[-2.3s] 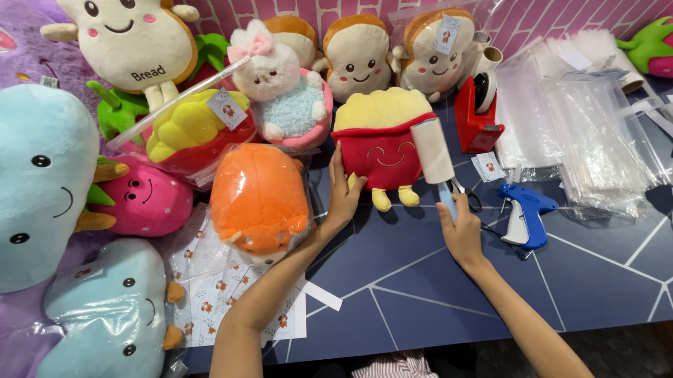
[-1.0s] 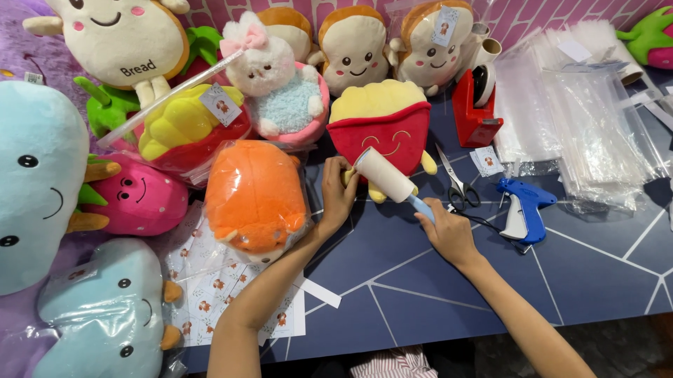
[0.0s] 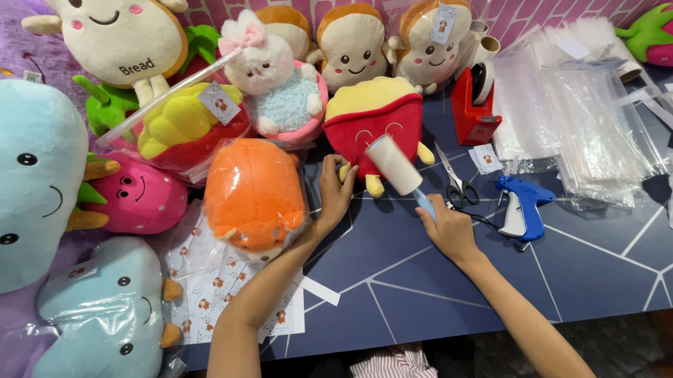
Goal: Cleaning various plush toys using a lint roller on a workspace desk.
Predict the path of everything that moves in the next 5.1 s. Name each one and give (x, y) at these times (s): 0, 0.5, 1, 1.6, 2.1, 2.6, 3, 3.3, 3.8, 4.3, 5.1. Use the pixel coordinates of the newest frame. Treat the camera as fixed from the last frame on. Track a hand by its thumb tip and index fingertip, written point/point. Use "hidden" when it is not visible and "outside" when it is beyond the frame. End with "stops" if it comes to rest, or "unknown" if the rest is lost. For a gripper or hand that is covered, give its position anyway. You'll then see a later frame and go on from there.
lint roller with blue handle: (401, 174) (409, 170) (418, 162) (418, 165) (442, 153) (427, 159) (413, 169) (435, 154) (401, 176) (424, 161) (401, 177)
red and yellow smiling fries plush: (373, 129) (373, 129) (374, 129) (375, 130) (381, 133) (390, 134) (387, 128) (385, 132) stops
left hand: (355, 167)/(346, 165) (356, 167)/(346, 165) (356, 166)/(346, 157) (355, 167)/(340, 138) (360, 170)/(347, 138) stops
right hand: (418, 210)/(430, 203) (423, 207)/(433, 202) (427, 204)/(438, 199) (430, 204)/(439, 200) (445, 193)/(450, 195) (437, 200)/(445, 197) (427, 206)/(437, 200) (443, 195)/(448, 195) (425, 209)/(433, 202) (435, 200)/(442, 195) (426, 210)/(430, 200)

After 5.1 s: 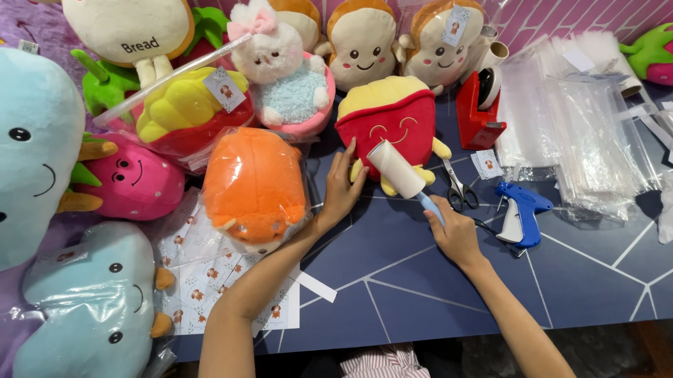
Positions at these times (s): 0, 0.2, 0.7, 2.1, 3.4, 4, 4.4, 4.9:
lint roller with blue handle: (404, 177) (439, 158) (410, 171) (445, 147) (431, 141) (424, 151) (424, 158) (429, 149)
left hand: (368, 168)/(355, 138) (367, 168)/(355, 139) (366, 167)/(354, 138) (361, 170)/(359, 147) (361, 162)/(354, 140) (354, 125)/(352, 104) (357, 118)/(354, 118) (360, 106)/(361, 109)
right hand: (426, 211)/(431, 202) (445, 199)/(447, 192) (428, 207)/(435, 199) (456, 186)/(458, 179) (443, 180)/(450, 173) (439, 190)/(444, 182) (440, 196)/(444, 189) (444, 188)/(440, 187)

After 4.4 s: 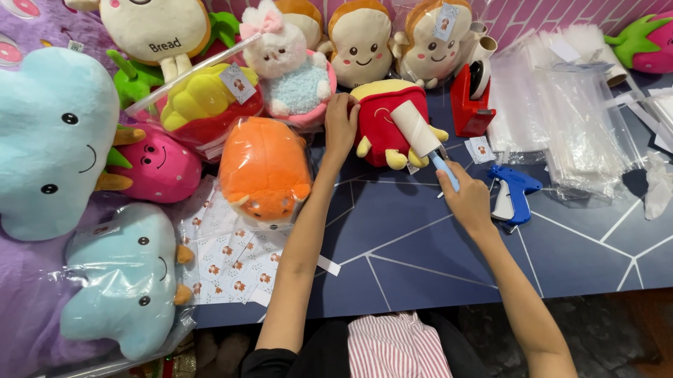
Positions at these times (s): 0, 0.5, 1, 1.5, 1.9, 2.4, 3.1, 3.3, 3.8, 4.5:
lint roller with blue handle: (421, 138) (426, 130) (394, 146) (419, 128) (418, 128) (426, 126) (392, 149) (405, 138) (402, 140) (427, 125)
red and yellow smiling fries plush: (387, 120) (386, 105) (381, 96) (381, 99) (379, 103) (381, 104) (382, 98) stops
left hand: (359, 104)/(356, 104) (361, 90)/(362, 94) (353, 94)/(354, 89) (360, 95)/(358, 90) (350, 99)/(351, 100) (349, 101)/(351, 101) (352, 100)/(352, 98) stops
right hand: (437, 172)/(440, 166) (440, 165)/(437, 165) (411, 173)/(419, 164) (426, 157)/(432, 159) (423, 159)/(431, 159) (428, 159)/(435, 161) (410, 171)/(419, 165) (417, 167)/(426, 163) (414, 167)/(424, 163) (428, 158)/(437, 161)

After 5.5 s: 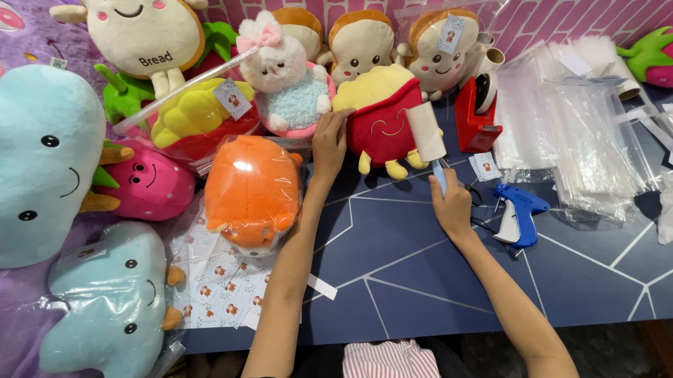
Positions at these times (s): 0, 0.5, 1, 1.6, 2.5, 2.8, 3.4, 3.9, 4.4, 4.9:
lint roller with blue handle: (429, 144) (401, 160) (387, 170) (418, 148) (398, 163) (416, 148) (402, 158) (398, 161) (402, 159) (428, 145)
left hand: (344, 120)/(354, 111) (347, 120)/(355, 111) (346, 120)/(355, 111) (346, 120)/(354, 112) (348, 119)/(354, 111) (348, 119)/(354, 112) (346, 118)/(353, 113) (344, 119)/(351, 114) (348, 120)/(351, 113) (354, 109)/(365, 105)
right hand: (429, 178)/(437, 178) (414, 188)/(425, 184) (405, 195)/(415, 188) (423, 183)/(434, 180) (412, 191)/(422, 183) (422, 182)/(433, 178) (415, 186)/(426, 181) (412, 187)/(423, 182) (413, 188)/(423, 182) (430, 177)/(437, 178)

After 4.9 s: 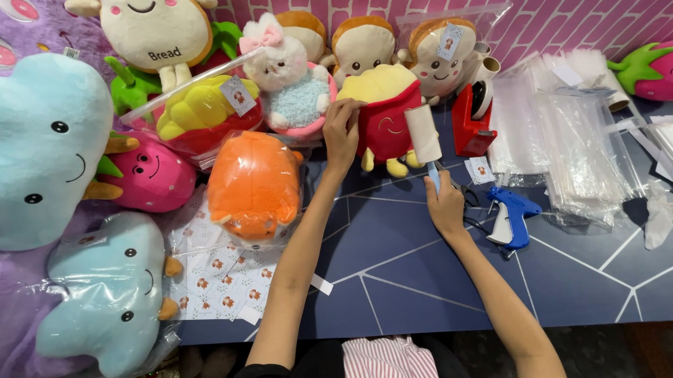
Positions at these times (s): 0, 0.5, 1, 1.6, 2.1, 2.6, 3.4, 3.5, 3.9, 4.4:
lint roller with blue handle: (426, 146) (407, 152) (389, 161) (402, 150) (386, 156) (383, 159) (417, 143) (397, 153) (412, 145) (413, 145)
right hand: (426, 177)/(433, 179) (415, 181)/(425, 180) (402, 187)/(415, 186) (409, 180)/(422, 180) (399, 185)/(412, 181) (397, 186)/(411, 183) (413, 178)/(424, 178) (403, 184)/(416, 181) (411, 179)/(421, 177) (412, 179)/(422, 178)

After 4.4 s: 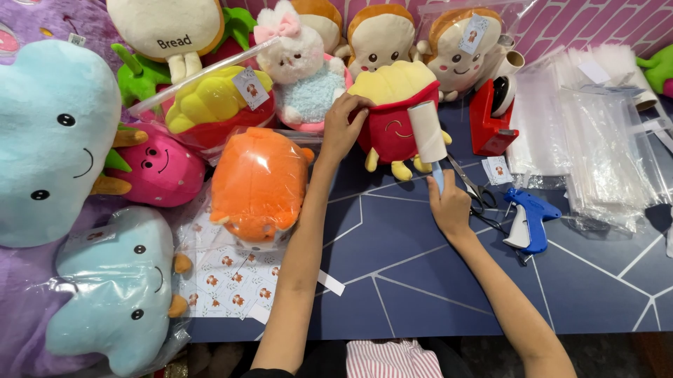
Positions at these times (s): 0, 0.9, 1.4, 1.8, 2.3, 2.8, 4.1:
lint roller with blue handle: (430, 144) (416, 151) (403, 156) (395, 161) (393, 164) (389, 164) (434, 141)
right hand: (428, 180)/(438, 178) (422, 182)/(433, 180) (415, 186)/(427, 182) (411, 188)/(424, 182) (410, 189)/(422, 183) (409, 191)/(420, 185) (430, 178)/(440, 178)

